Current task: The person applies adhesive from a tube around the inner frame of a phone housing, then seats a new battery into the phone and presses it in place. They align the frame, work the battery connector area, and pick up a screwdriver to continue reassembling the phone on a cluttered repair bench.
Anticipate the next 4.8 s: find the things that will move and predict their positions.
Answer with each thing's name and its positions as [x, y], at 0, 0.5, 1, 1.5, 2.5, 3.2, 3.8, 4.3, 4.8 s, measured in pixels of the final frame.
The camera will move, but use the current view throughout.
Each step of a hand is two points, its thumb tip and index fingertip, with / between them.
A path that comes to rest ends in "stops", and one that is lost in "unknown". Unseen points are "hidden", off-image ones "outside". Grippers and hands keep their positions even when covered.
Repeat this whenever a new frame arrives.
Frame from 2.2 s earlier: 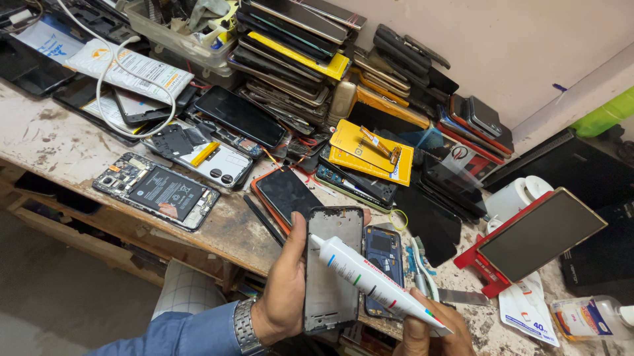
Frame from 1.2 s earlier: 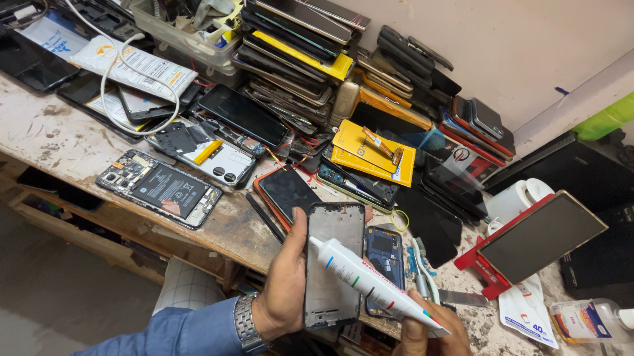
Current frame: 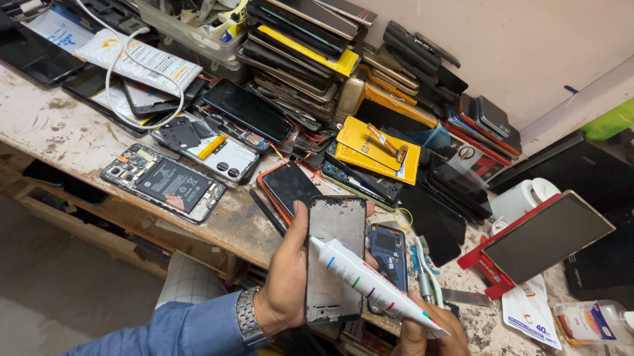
phone housing frame with grey metal plate: [336, 258] [334, 257] [333, 253] [329, 249] [329, 249] [328, 247] [325, 245] [323, 241] [319, 238]
white adhesive tube: [374, 284] [375, 286] [372, 290] [364, 297] [366, 295] [365, 299] [364, 302] [363, 306] [364, 310]
left hand: [298, 202]/[372, 209] [296, 199]/[371, 208] [292, 193]/[371, 203] [288, 190]/[369, 200] [289, 190]/[369, 201] [286, 189]/[366, 199] [283, 185]/[362, 196] [281, 184]/[360, 193] [275, 182]/[354, 190]
right hand: [416, 312]/[420, 296] [416, 314]/[421, 300] [410, 321]/[415, 304] [401, 326]/[407, 309] [407, 326]/[412, 309] [405, 330]/[410, 314] [403, 332]/[408, 313] [403, 338]/[407, 316] [403, 338]/[407, 320]

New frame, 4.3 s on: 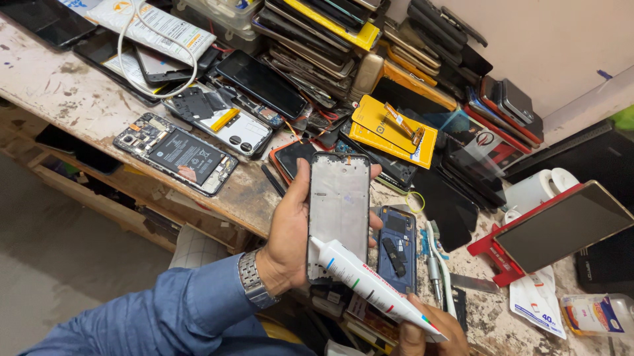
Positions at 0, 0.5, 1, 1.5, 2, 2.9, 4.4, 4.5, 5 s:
phone housing frame with grey metal plate: [340, 217] [336, 213] [331, 206] [332, 199] [331, 194] [310, 186] [311, 190] stops
white adhesive tube: [372, 286] [373, 289] [371, 294] [371, 298] [371, 303] [375, 309] [400, 300] [402, 299] [411, 295]
left hand: [299, 156]/[380, 170] [293, 154]/[374, 166] [290, 148]/[369, 158] [290, 143]/[368, 152] [286, 139]/[363, 143] [240, 153]/[334, 120] [240, 158]/[329, 121] stops
right hand: [412, 318]/[417, 297] [411, 318]/[416, 301] [409, 321]/[411, 300] [406, 324]/[410, 305] [407, 327]/[409, 308] [413, 333]/[417, 316] [434, 332]/[439, 315] [435, 331]/[442, 314] [448, 329]/[456, 316]

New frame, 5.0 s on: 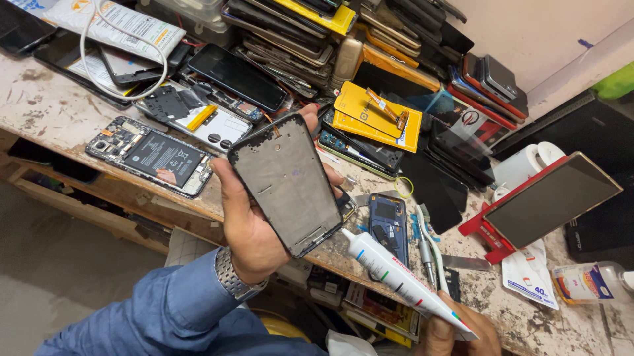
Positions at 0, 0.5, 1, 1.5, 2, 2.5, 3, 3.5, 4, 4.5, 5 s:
phone housing frame with grey metal plate: [287, 187] [287, 191] [286, 188] [329, 261] [331, 262] [329, 262] [329, 263] [329, 263] [331, 266] [330, 263] [328, 258]
white adhesive tube: [402, 281] [406, 278] [404, 284] [421, 254] [403, 256] [410, 259] [415, 261] [416, 263] [412, 261] [408, 262] [406, 265]
left hand: [207, 160]/[303, 111] [210, 160]/[303, 115] [206, 156]/[300, 110] [289, 195]/[368, 208] [294, 198]/[360, 218] [290, 201]/[360, 217] [290, 203]/[361, 217] [290, 204]/[359, 216] [292, 214]/[353, 223] [291, 210]/[352, 222] [286, 204]/[354, 202]
right hand: [440, 312]/[448, 297] [448, 312]/[451, 298] [437, 309]/[443, 293] [461, 295]/[469, 281] [431, 290]/[443, 276] [440, 293]/[451, 280] [446, 297]/[458, 285] [445, 298]/[457, 284] [442, 298]/[455, 285] [438, 298]/[449, 285] [436, 301]/[447, 289]

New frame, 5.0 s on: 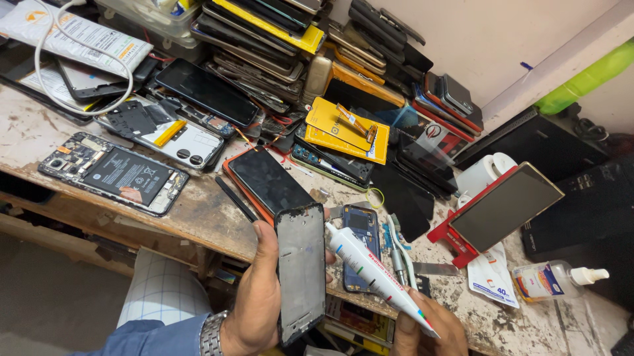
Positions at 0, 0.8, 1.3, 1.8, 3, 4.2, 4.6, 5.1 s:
phone housing frame with grey metal plate: [301, 273] [295, 258] [292, 255] [291, 251] [274, 231] [264, 217] [255, 214] [250, 209]
white adhesive tube: [377, 275] [376, 280] [372, 282] [370, 283] [363, 286] [364, 299] stops
left hand: [257, 220]/[326, 216] [245, 211]/[314, 203] [242, 209]/[313, 199] [241, 211]/[309, 193] [215, 186]/[287, 176] [199, 173]/[278, 158] [186, 169]/[271, 156] [177, 166]/[265, 151]
right hand: [407, 309]/[417, 296] [402, 312]/[412, 299] [399, 313]/[407, 298] [396, 313]/[406, 300] [389, 317]/[399, 303] [395, 323]/[397, 311] [403, 322]/[398, 312] [392, 326]/[388, 311]

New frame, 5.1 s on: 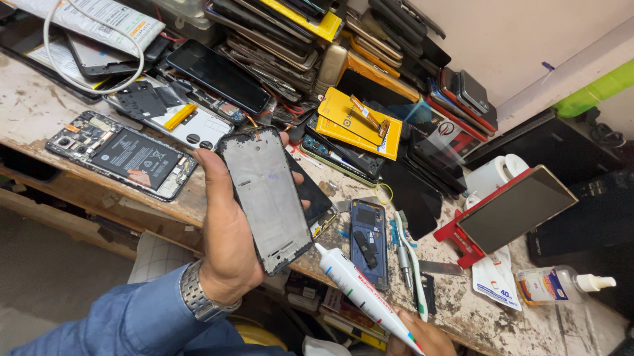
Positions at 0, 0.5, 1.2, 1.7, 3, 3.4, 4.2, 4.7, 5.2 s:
phone housing frame with grey metal plate: [266, 199] [265, 200] [310, 259] [310, 259] [310, 269] [318, 272] [300, 257] [254, 229] [238, 241]
white adhesive tube: [367, 299] [383, 300] [394, 281] [393, 279] [386, 274] [396, 283] [453, 222] [446, 191] hidden
left hand: [195, 151]/[283, 139] [195, 152]/[284, 141] [271, 189]/[353, 213] [272, 189]/[353, 213] [272, 195]/[360, 223] [267, 212]/[354, 222] [264, 194]/[332, 208] [187, 174]/[272, 179] [195, 189]/[263, 195]
right hand: [395, 322]/[391, 307] [426, 306]/[420, 291] [427, 310]/[427, 293] [427, 307]/[425, 289] [410, 294]/[401, 276] [426, 311]/[425, 292] [469, 243]/[480, 237] [428, 188]/[439, 178] [372, 150]/[384, 104]

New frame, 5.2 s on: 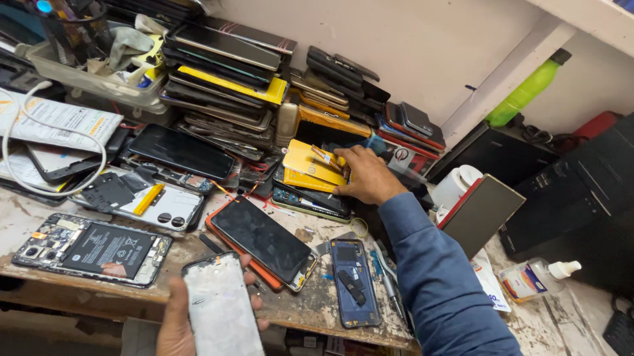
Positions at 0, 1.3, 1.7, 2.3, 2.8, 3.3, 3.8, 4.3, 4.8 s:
phone housing frame with grey metal plate: [222, 314] [248, 307] [255, 329] [271, 344] [267, 345] [256, 325] [265, 296] [272, 302] [286, 341]
yellow-backed replacement screen with flex cable: [315, 163] [282, 300] [287, 333] [303, 353] [299, 354] [286, 331] [298, 300] [331, 327] outside
left hand: [170, 275]/[240, 261] [251, 310]/[282, 254] [256, 331]/[294, 279] [277, 349]/[303, 308] [281, 343]/[306, 308] [261, 323]/[295, 276] [292, 320]/[295, 256] [266, 286]/[296, 278] [304, 330]/[331, 324]
right hand: [335, 193]/[337, 150] outside/[341, 314] [349, 323]/[350, 295] [316, 308]/[311, 291] [315, 317]/[319, 311] [372, 276]/[399, 236] outside/[349, 282] [364, 340]/[390, 287] outside/[337, 333]

